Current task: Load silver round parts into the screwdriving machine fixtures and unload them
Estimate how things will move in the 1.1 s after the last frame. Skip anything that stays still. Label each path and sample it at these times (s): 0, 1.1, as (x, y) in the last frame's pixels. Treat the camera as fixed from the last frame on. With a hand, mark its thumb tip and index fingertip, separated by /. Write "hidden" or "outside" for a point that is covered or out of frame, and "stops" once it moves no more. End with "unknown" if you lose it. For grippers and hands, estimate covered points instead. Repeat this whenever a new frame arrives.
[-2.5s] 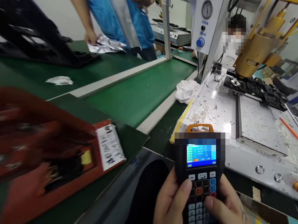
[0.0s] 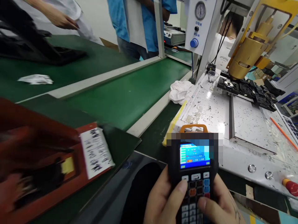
handheld controller with keypad and screen: (193, 179) outside
left hand: (185, 177)/(184, 159) outside/(191, 192)
right hand: (197, 203)/(192, 168) outside/(194, 203)

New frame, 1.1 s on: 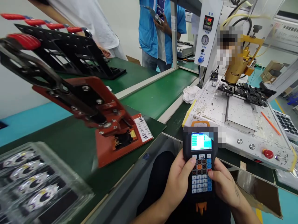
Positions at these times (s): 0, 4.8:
handheld controller with keypad and screen: (201, 162) (184, 109)
left hand: (196, 155)/(198, 147) (198, 94)/(196, 91)

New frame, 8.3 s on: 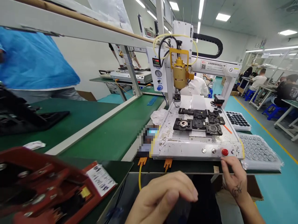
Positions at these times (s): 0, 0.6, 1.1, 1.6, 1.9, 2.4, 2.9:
small clear plastic cup: (177, 103) (176, 104) (176, 96) (175, 94) (173, 94) (174, 97) (175, 100)
right hand: (223, 161)/(220, 159) (202, 158)/(201, 150) stops

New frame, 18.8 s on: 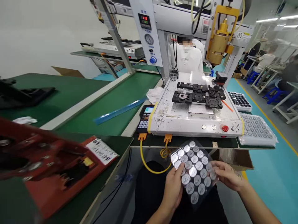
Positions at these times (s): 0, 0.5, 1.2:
clear sheet of silver round discs: (194, 171) (192, 157) (196, 145)
left hand: (187, 161)/(188, 161) (188, 154)/(190, 162) (203, 147)/(204, 150)
right hand: (215, 170)/(208, 166) (210, 157)/(209, 163) (215, 149)/(211, 152)

